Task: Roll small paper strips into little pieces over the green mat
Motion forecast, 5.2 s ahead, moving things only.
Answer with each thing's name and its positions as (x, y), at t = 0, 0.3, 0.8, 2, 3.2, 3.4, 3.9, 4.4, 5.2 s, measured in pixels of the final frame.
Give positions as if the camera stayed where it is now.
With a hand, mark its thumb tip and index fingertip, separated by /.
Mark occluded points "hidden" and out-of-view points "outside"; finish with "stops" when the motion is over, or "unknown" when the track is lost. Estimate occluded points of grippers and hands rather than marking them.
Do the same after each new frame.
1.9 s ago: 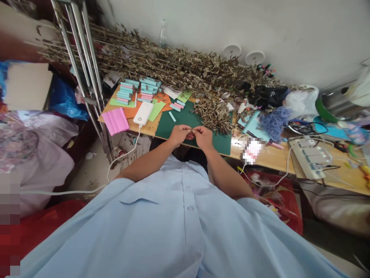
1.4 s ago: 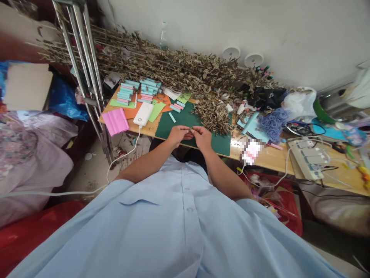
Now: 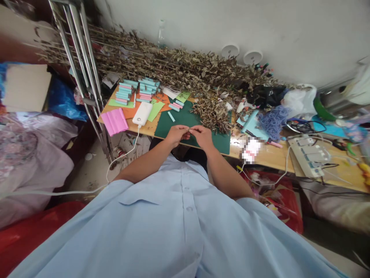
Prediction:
light blue paper tube: (171, 117) (171, 117) (171, 117) (171, 117) (182, 127) (184, 127) (186, 131) stops
left hand: (191, 128)/(190, 130) (192, 130)/(190, 131) (193, 131)/(190, 133) (182, 128)/(186, 126) (184, 130)/(185, 125) (185, 129)/(186, 126) (188, 132)/(189, 130) stops
right hand: (190, 130)/(190, 130) (189, 132)/(189, 131) (188, 135)/(190, 134) (195, 135)/(193, 135) (194, 131)/(194, 132) (196, 128)/(195, 129) (194, 129)/(195, 132) (193, 126)/(196, 130) (191, 122)/(194, 131)

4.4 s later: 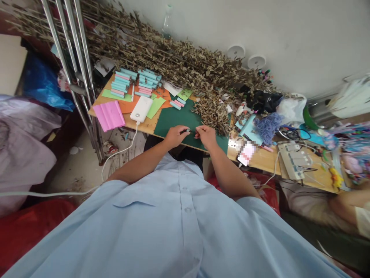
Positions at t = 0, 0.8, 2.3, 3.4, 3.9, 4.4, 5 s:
small wad of dried leaves: (197, 129) (195, 125) (190, 130) stops
right hand: (195, 126)/(196, 130) (194, 122)/(195, 131) (192, 132)/(191, 132) (191, 130)/(189, 131) (187, 134)/(190, 130) stops

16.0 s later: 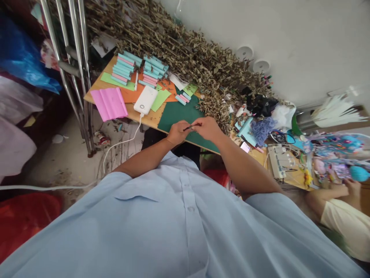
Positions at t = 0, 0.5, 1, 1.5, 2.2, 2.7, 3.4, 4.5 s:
left hand: (195, 128)/(192, 131) (194, 128)/(193, 130) (192, 129)/(193, 130) (193, 129)/(192, 130) (195, 130)/(193, 131) (194, 129)/(193, 133) (195, 128)/(194, 130) (198, 117)/(198, 125)
right hand: (194, 128)/(191, 127) (195, 129)/(190, 131) (193, 129)/(190, 132) (193, 130)/(191, 129) (195, 128)/(193, 130) (195, 130)/(192, 133) (195, 128)/(191, 130) (202, 123)/(201, 120)

